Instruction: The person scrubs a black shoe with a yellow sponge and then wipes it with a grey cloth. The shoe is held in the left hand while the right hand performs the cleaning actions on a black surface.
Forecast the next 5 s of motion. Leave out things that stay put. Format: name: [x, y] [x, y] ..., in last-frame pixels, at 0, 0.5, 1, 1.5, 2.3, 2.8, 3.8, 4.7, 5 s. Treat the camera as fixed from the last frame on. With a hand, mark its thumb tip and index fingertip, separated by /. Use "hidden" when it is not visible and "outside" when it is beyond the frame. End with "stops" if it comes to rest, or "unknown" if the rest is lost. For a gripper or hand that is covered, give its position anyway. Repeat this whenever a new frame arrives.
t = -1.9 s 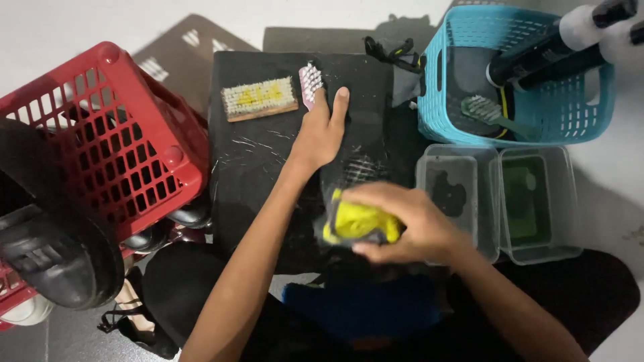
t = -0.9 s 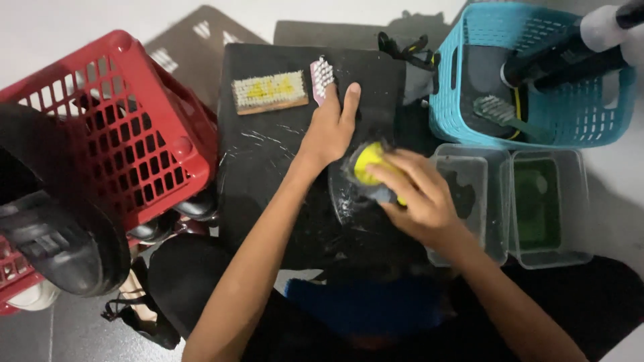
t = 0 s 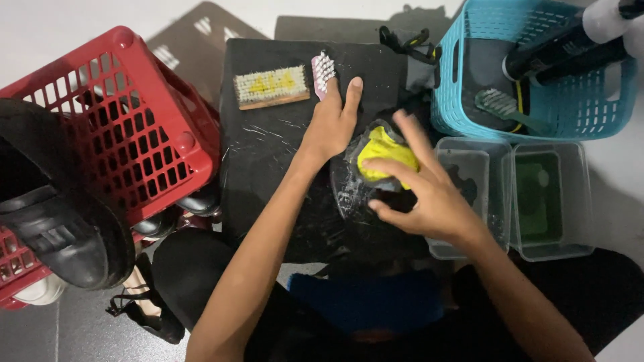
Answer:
yellow and grey cloth: [382, 158] [355, 201] [365, 200] [407, 191] [393, 212] [396, 153] [398, 136] [395, 157] [394, 225]
black shoe insole: [366, 121] [365, 131] [368, 131] [369, 130] [369, 135] [371, 116] [365, 115] [371, 120] [371, 130]
left hand: [357, 81]/[353, 95] [364, 78]/[346, 83] [365, 79]/[343, 83] [358, 81]/[353, 90] [364, 76]/[341, 81] [359, 80]/[340, 76] [362, 76]/[341, 81] [359, 80]/[338, 75] [359, 81]/[335, 76]
right hand: [375, 206]/[363, 169] [363, 217]/[346, 200] [367, 216]/[344, 208] [432, 206]/[392, 181] [399, 232]/[380, 192] [389, 185]/[408, 124] [411, 154]/[410, 135] [398, 188]/[381, 144] [406, 254]/[365, 214]

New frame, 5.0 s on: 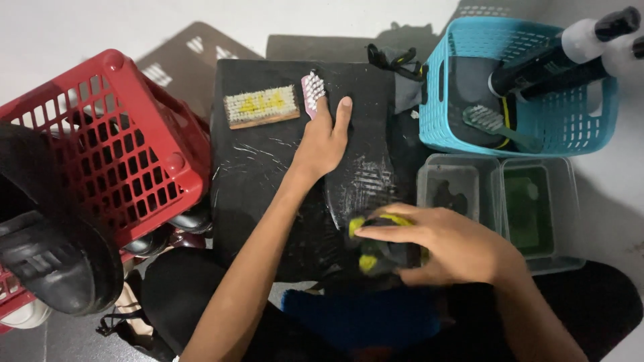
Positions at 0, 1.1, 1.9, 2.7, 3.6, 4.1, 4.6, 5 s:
yellow and grey cloth: [384, 244] [378, 192] [374, 185] [359, 200] [394, 195] [373, 191] [344, 232] [359, 207]
left hand: [347, 103]/[325, 95] [345, 99]/[340, 104] [346, 98]/[331, 96] [344, 101]/[336, 102] [348, 97]/[332, 101] [346, 103]/[333, 99] [346, 105]/[331, 98] [346, 103]/[342, 107]
right hand: [397, 273]/[356, 234] [369, 217]/[364, 191] [377, 208]/[357, 182] [362, 218]/[346, 200] [405, 175]/[399, 148] [370, 208]/[366, 170] [346, 255]/[336, 219] [346, 252]/[346, 191]

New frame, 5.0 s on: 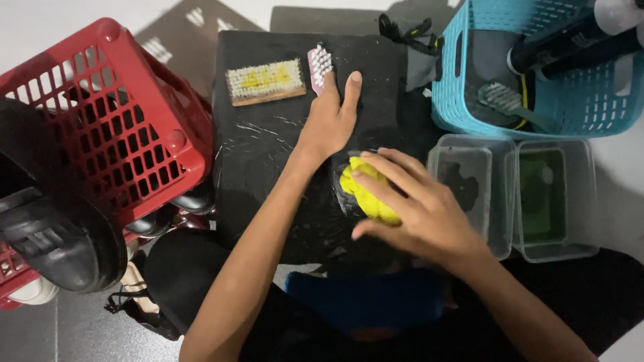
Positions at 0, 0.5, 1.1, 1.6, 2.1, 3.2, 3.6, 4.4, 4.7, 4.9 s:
yellow and grey cloth: [368, 188] [348, 230] [367, 186] [374, 167] [355, 209] [377, 173] [380, 173] [405, 168] [422, 155] [412, 171]
black shoe insole: [368, 125] [370, 128] [368, 127] [368, 123] [367, 125] [372, 120] [372, 119] [384, 121] [380, 127] [381, 126]
left hand: [356, 76]/[351, 83] [364, 74]/[340, 75] [357, 80]/[339, 74] [357, 76]/[340, 73] [357, 77]/[335, 70] [360, 73]/[335, 67] [367, 72]/[340, 76] [394, 99]/[376, 106] [390, 96]/[371, 105] [391, 96]/[369, 107]
right hand: [354, 234]/[355, 171] [348, 248]/[328, 225] [367, 209]/[355, 170] [372, 194]/[381, 132] [362, 213]/[352, 192] [359, 190]/[363, 152] [362, 188]/[360, 154] [391, 183]/[390, 151] [404, 171]/[410, 135] [404, 189]/[398, 162]

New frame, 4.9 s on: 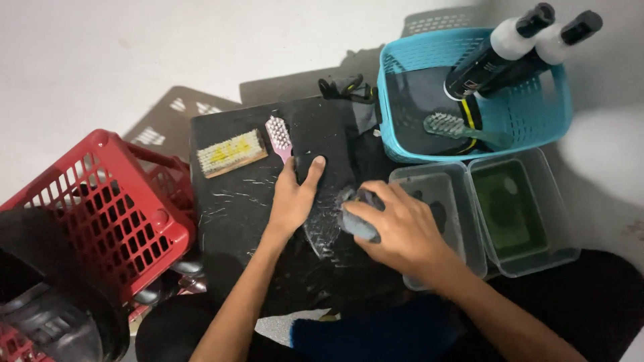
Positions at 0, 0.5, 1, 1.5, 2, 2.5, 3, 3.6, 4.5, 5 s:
yellow and grey cloth: [360, 214] [349, 241] [364, 228] [375, 223] [356, 231] [352, 227] [345, 248] [349, 251] [316, 228] [344, 235]
left hand: [326, 154]/[317, 162] [325, 150]/[318, 162] [321, 151]/[314, 161] [319, 153]/[312, 161] [316, 154]/[308, 160] [315, 155]/[306, 158] [313, 157]/[310, 166] [313, 156]/[309, 167] [308, 151]/[307, 172] [317, 155]/[312, 171]
right hand: [357, 232]/[347, 208] [348, 260]/[336, 238] [345, 239]/[354, 207] [351, 232]/[358, 208] [337, 244]/[341, 211] [344, 249]/[341, 207] [338, 271]/[326, 225] [349, 275]/[321, 238] [293, 247]/[300, 203] [361, 244]/[336, 219]

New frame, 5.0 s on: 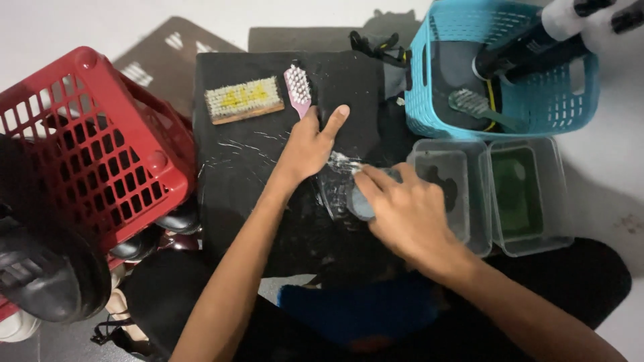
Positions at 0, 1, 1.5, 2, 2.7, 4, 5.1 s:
yellow and grey cloth: [366, 196] [373, 195] [381, 132] [333, 176] [352, 142] [337, 152] [372, 145]
black shoe insole: [352, 140] [345, 142] [342, 141] [340, 126] [338, 160] [346, 104] [346, 145]
left hand: [345, 109]/[330, 129] [340, 104]/[331, 124] [313, 77]/[320, 98] [294, 71]/[314, 96] [325, 86]/[328, 98] [342, 136]/[327, 91] [331, 94]/[314, 130]
right hand: [382, 208]/[360, 179] [359, 206]/[360, 167] [369, 130]/[373, 98] [330, 185]/[316, 159] [358, 161]/[343, 117] [306, 183]/[314, 146] [375, 171]/[359, 166]

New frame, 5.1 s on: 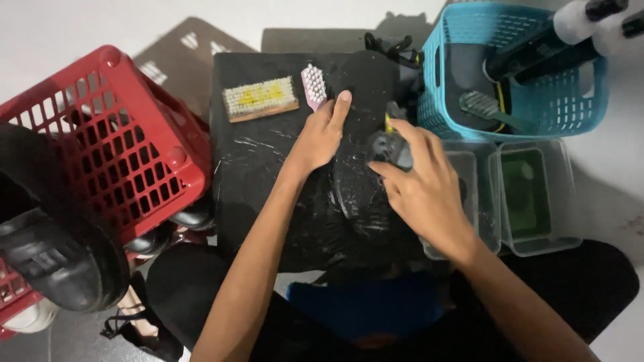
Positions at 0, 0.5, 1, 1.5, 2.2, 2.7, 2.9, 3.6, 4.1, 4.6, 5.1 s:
yellow and grey cloth: [388, 145] [381, 149] [395, 168] [358, 201] [367, 173] [367, 188] [372, 189] [380, 158] [362, 167] [368, 163] [377, 152]
black shoe insole: [362, 144] [359, 141] [363, 147] [363, 140] [364, 126] [365, 134] [366, 134] [367, 126] [364, 130] [366, 127] [357, 146]
left hand: [349, 95]/[331, 129] [349, 96]/[333, 128] [349, 94]/[331, 123] [346, 93]/[332, 124] [346, 92]/[337, 124] [347, 93]/[333, 123] [348, 94]/[332, 123] [348, 96]/[352, 121] stops
right hand: [390, 170]/[375, 164] [376, 174]/[360, 157] [394, 199]/[384, 190] [359, 229]/[347, 213] [353, 209]/[345, 164] [355, 223]/[365, 151] [363, 227]/[385, 162] [386, 176]/[399, 151] [370, 195]/[377, 159] [371, 188]/[374, 136] [376, 163]/[376, 136]

